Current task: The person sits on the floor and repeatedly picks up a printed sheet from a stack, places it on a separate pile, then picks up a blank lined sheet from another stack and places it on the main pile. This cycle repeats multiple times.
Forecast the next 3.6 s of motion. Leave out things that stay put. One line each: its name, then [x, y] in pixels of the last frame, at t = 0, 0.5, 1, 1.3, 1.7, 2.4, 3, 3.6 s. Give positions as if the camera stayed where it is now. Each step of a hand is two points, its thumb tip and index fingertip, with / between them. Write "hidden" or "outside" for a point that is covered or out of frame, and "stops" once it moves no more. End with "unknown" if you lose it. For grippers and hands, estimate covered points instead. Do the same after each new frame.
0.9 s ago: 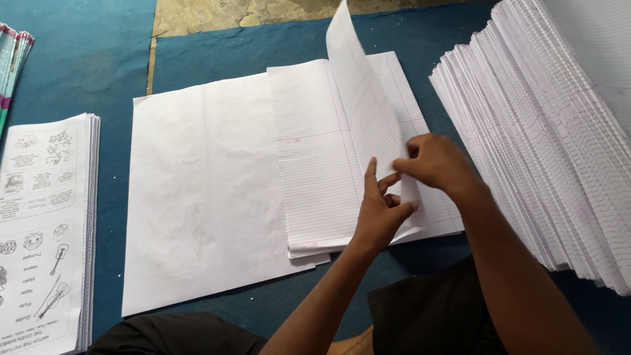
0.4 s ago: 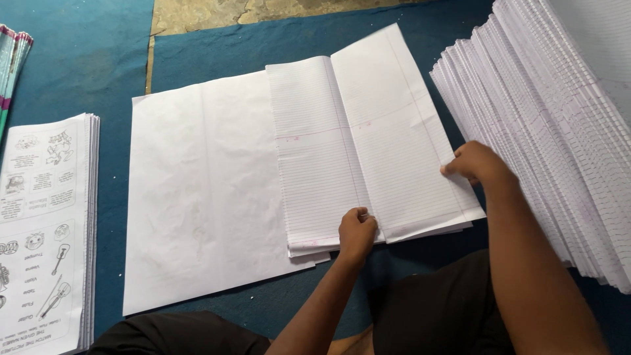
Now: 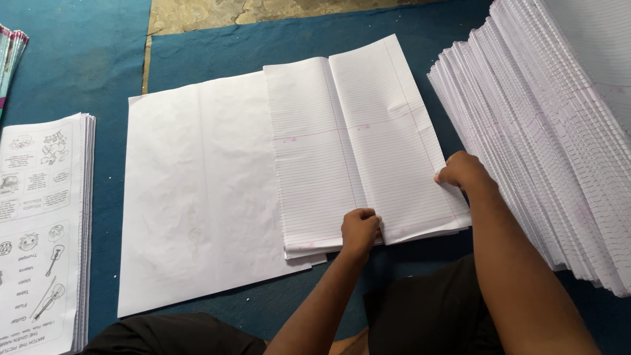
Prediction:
folded bunch of lined paper: [394, 140] [390, 134] [378, 138] [368, 134] [370, 134] [363, 121] [293, 135] [272, 169]
left hand: [378, 218]/[373, 214] [393, 216]/[389, 213] [369, 213]/[368, 206] [357, 205]/[356, 198] [359, 210]/[354, 202] [355, 209]/[348, 200] [210, 211]/[216, 218] [157, 256]/[139, 257]
right hand: [435, 177]/[450, 168] [431, 174]/[442, 167] [405, 183]/[433, 189] [395, 173]/[414, 179] [400, 169]/[413, 179] [392, 161]/[395, 158] [325, 184]/[326, 180] [301, 214]/[301, 210]

